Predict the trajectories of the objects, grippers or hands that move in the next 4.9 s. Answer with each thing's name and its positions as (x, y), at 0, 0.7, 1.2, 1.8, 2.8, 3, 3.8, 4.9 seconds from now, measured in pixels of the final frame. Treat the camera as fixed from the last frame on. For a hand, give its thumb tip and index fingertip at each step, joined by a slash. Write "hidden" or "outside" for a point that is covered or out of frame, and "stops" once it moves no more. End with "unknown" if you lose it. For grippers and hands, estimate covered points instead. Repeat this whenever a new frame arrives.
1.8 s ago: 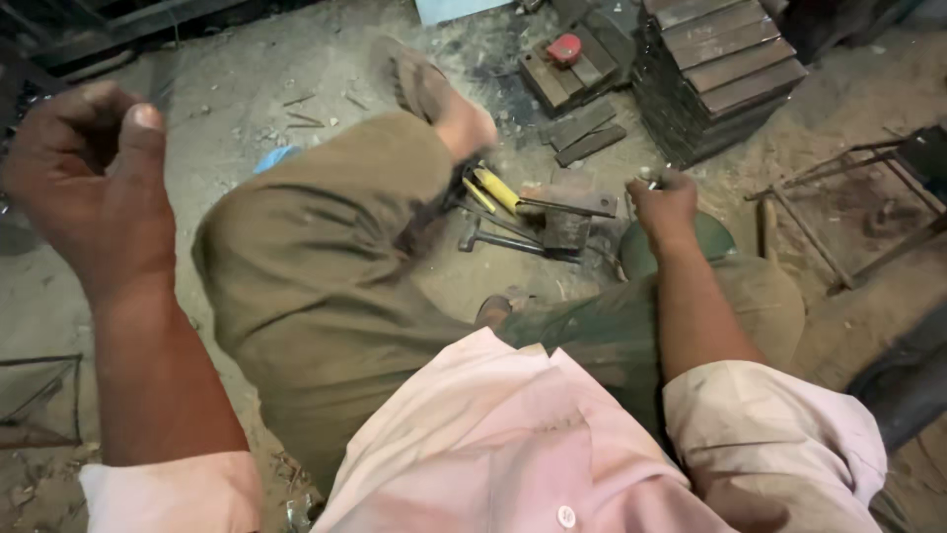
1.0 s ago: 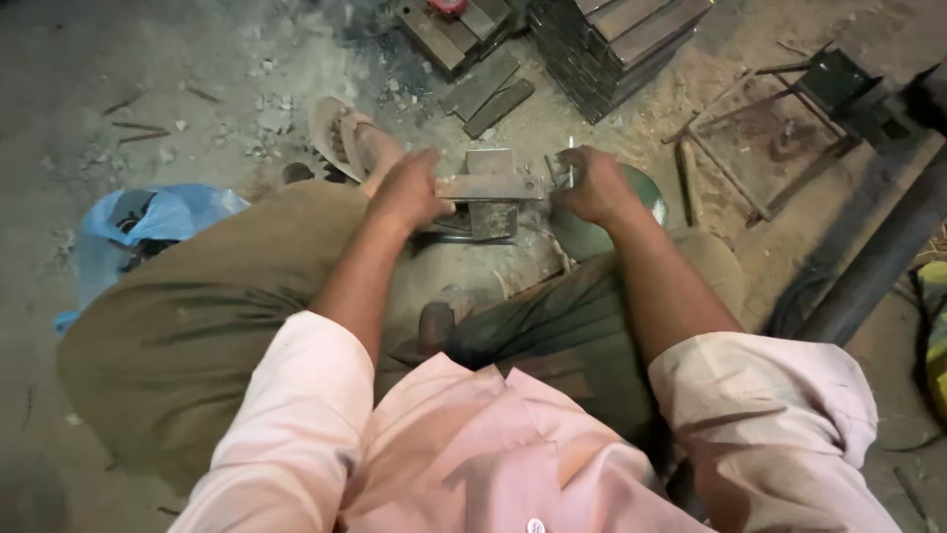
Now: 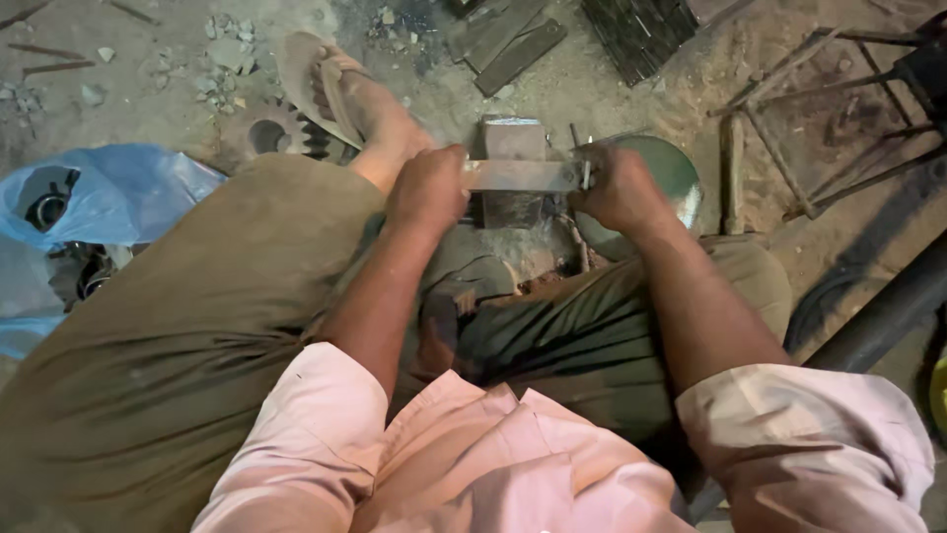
white chalk stick: (587, 167) (589, 167) (599, 188) (594, 185) (596, 188) (584, 159) (585, 152) (587, 188)
left hand: (460, 190)/(456, 170) (460, 191)/(461, 172) (468, 211)/(432, 149) (467, 212)/(439, 146) (458, 208)/(445, 137) (450, 196)/(450, 169) (447, 186)/(448, 164) (465, 209)/(453, 137)
right hand: (571, 197)/(575, 154) (584, 201)/(577, 168) (583, 214)/(593, 173) (584, 207)/(591, 198) (579, 207)/(593, 180) (568, 202)/(574, 148) (573, 196)/(577, 152) (574, 208)/(569, 196)

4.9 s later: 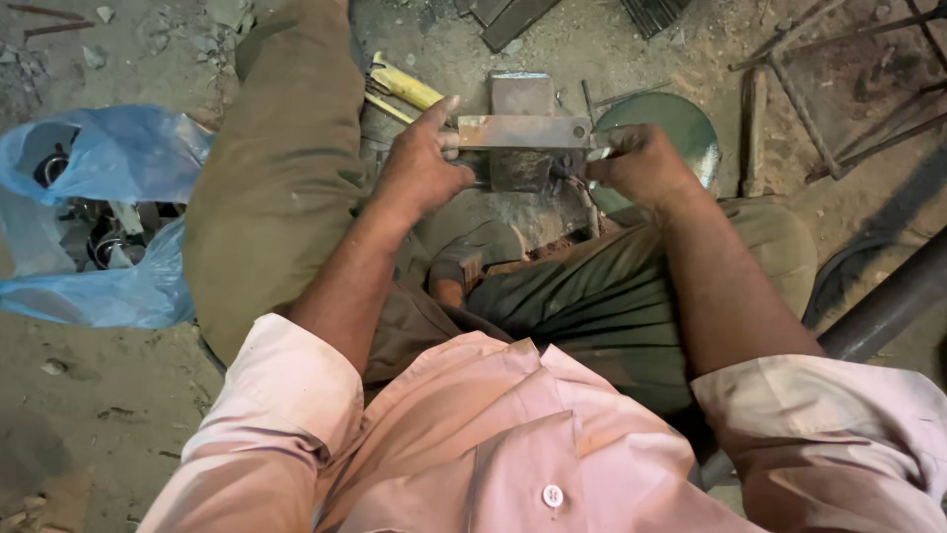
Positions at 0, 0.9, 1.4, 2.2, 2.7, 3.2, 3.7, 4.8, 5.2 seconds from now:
flat steel template bar with a hole: (522, 132) (531, 136) (523, 137) (528, 145) (526, 146) (525, 146) (526, 146) (528, 146) (536, 146)
white chalk stick: (601, 152) (607, 119) (618, 112) (612, 141) (614, 136) (602, 128) (600, 144) (595, 141) (639, 129)
left hand: (470, 176)/(457, 96) (468, 152)/(466, 110) (478, 166)/(476, 98) (554, 164)/(562, 136) (557, 167)/(564, 135) (547, 151)/(573, 139) (554, 161)/(571, 134) (546, 151)/(576, 132) (536, 145)/(567, 141)
right hand: (586, 174)/(581, 161) (588, 166)/(592, 120) (616, 160)/(615, 89) (601, 149)/(605, 149) (596, 139)/(600, 147) (588, 147)/(604, 130) (591, 148)/(587, 137) (593, 142)/(583, 134) (618, 133)/(604, 114)

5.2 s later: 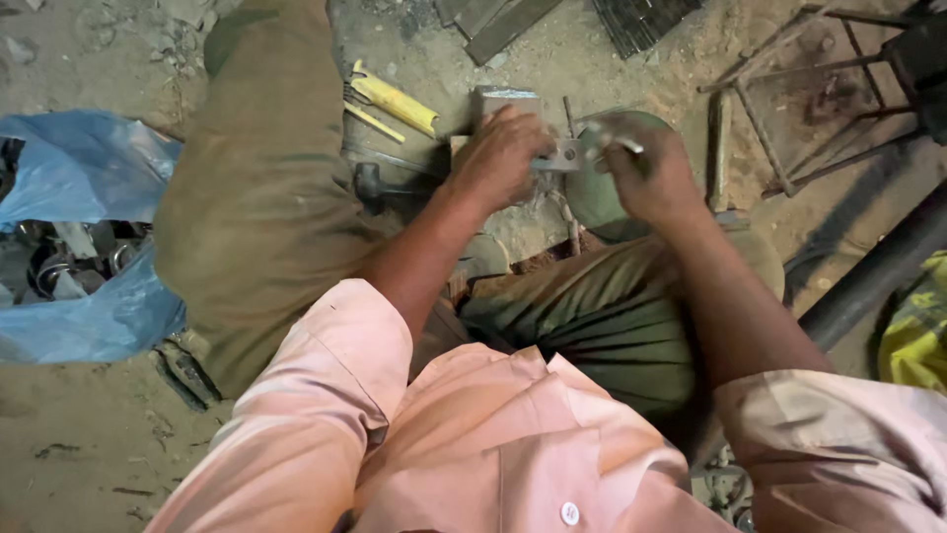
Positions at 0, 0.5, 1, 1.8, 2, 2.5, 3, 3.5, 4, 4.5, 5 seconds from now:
flat steel template bar with a hole: (518, 154) (437, 32) (410, 50) (419, 70) (422, 73) (455, 82) (428, 85) (452, 93) (499, 139) (508, 135) (495, 131)
white chalk stick: (624, 144) (540, 106) (529, 45) (820, 9) (824, 6) hidden hidden hidden (627, 121) (570, 109) (572, 133)
grey flat steel bar: hidden (505, 154) (503, 82) outside stops
rusty brown flat steel bar: hidden hidden outside outside outside outside outside (489, 138) (522, 154) hidden hidden
left hand: (518, 153)/(549, 150) (463, 76)/(445, 16) (413, 94)/(395, 51) (416, 113)/(401, 71) (422, 115)/(403, 75) (452, 123)/(440, 82) (444, 115)/(427, 70) (461, 124)/(450, 81) (497, 155)/(521, 138) (442, 139)/(452, 116) (433, 160)/(413, 77)
right hand: (604, 146)/(591, 127) (538, 179)/(533, 126) (550, 95)/(543, 71) outside outside outside outside (523, 161)/(508, 139) (594, 152)/(609, 129) (553, 169)/(555, 118) (561, 173)/(580, 135)

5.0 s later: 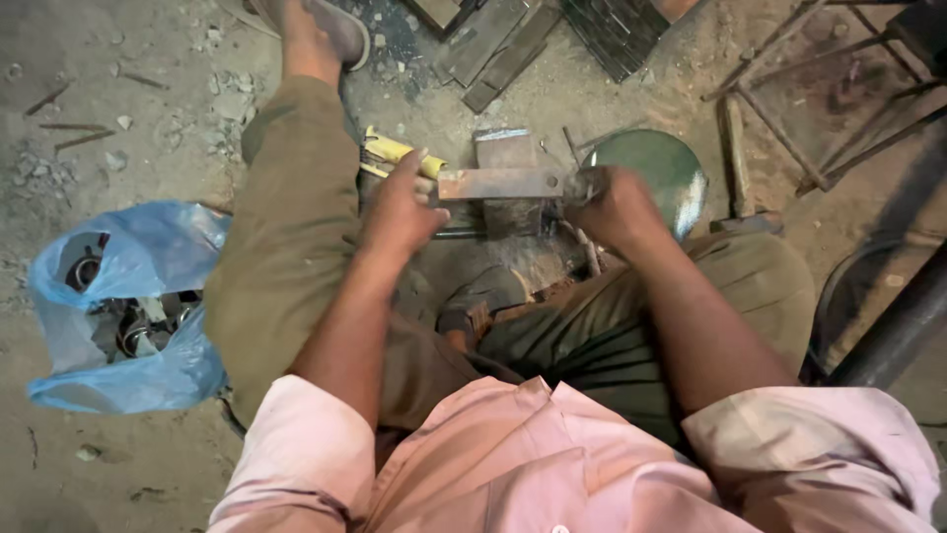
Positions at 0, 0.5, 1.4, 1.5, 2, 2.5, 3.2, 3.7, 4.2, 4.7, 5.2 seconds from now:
white chalk stick: (573, 175) (579, 195) (569, 158) (568, 161) (563, 161) (583, 149) (568, 195) (584, 153) (560, 159) (590, 150) (578, 172)
left hand: (447, 216)/(421, 148) (446, 212)/(422, 145) (432, 196)/(435, 176) (430, 197)/(433, 174) (427, 199)/(431, 178) (439, 209)/(433, 161) (440, 213)/(427, 152) (444, 211)/(435, 161) (434, 195)/(433, 165) (485, 214)/(481, 160) (517, 208)/(524, 184)
right hand: (567, 212)/(583, 175) (559, 213)/(567, 195) (551, 206)/(560, 156) (554, 207)/(554, 164) (556, 209)/(558, 164) (560, 213)/(571, 158) (553, 211)/(546, 192) (555, 214)/(573, 164) (553, 204)/(552, 163) (586, 188)/(584, 130) (565, 174)/(574, 191)

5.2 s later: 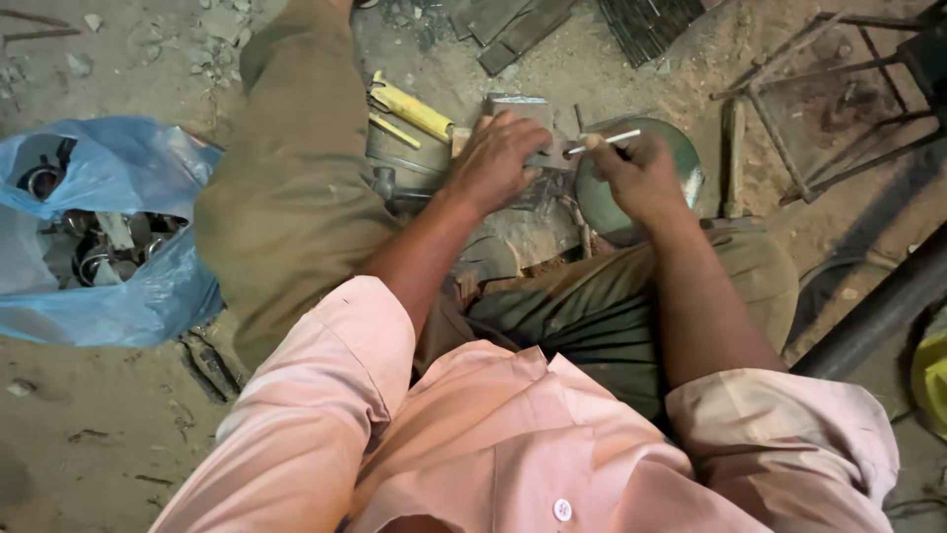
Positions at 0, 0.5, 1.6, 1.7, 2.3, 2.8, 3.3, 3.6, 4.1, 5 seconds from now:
flat steel template bar with a hole: (513, 150) (514, 149) (511, 147) (513, 147) (514, 148) (513, 147) (526, 150) (515, 55) (411, 24) (438, 43)
white chalk stick: (604, 142) (597, 145) (574, 151) (575, 158) (599, 135) (569, 157) (661, 125) (633, 85) (528, 127) (839, 13)
rusty brown flat steel bar: hidden hidden hidden hidden hidden hidden hidden (527, 151) (512, 165) outside
left hand: (534, 172)/(546, 147) (534, 173)/(549, 142) (530, 165)/(556, 140) (531, 165)/(556, 139) (532, 171)/(552, 144) (526, 166)/(558, 143) (518, 171)/(548, 150) (524, 92)/(519, 48) (425, 64)/(409, 27) (451, 79)/(437, 42)
right hand: (591, 142)/(596, 162) (580, 148)/(586, 144) (574, 161)/(570, 147) (577, 166)/(567, 152) (581, 147)/(589, 145) (580, 162)/(568, 152) (645, 132)/(637, 109) (605, 137)/(616, 104) (547, 183)/(529, 148) outside

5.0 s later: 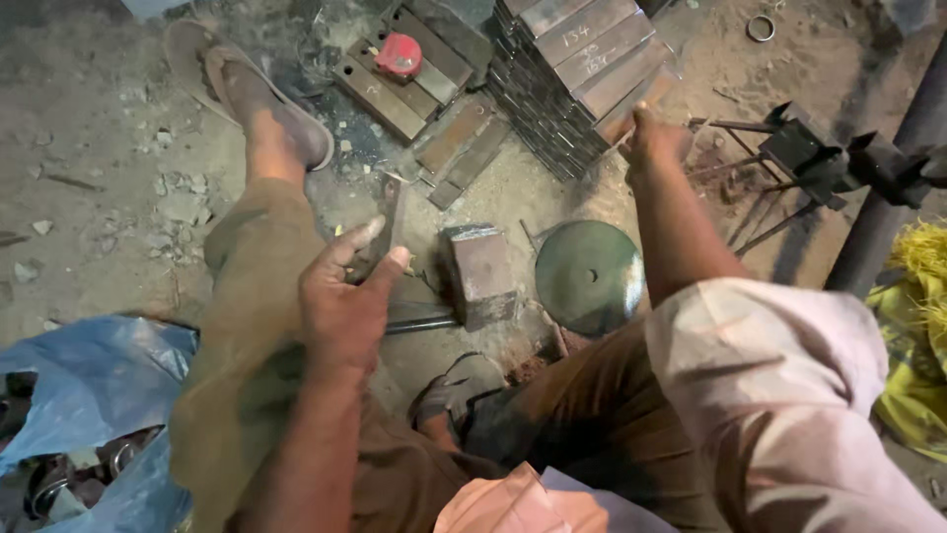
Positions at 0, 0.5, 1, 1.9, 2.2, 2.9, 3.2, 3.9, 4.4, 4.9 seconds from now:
flat steel template bar with a hole: (385, 225) (390, 221) (400, 233) (461, 281) (471, 268) (457, 265) stops
white chalk stick: (695, 121) (613, 180) (520, 246) (531, 230) (517, 229) (544, 229) (530, 243) (530, 244) (517, 222) (513, 228)
rusty orange flat steel bar: (639, 107) (631, 102) (481, 284) (497, 321) hidden hidden hidden hidden hidden hidden
left hand: (403, 254)/(383, 223) (405, 251)/(386, 221) (413, 258)/(390, 227) (457, 279)/(481, 262) (414, 291)/(435, 244) (392, 290)/(363, 226) (394, 299)/(372, 243) (407, 299)/(377, 239) (393, 289)/(393, 252) (394, 291)/(392, 253)
right hand: (642, 100)/(643, 115) (628, 101)/(632, 106) (510, 277)/(510, 266) (526, 286)/(521, 235) (522, 278)/(506, 238) (527, 282)/(534, 244) (514, 286)/(513, 269) (516, 282)/(514, 269) (515, 282)/(509, 237) (515, 283)/(506, 243)

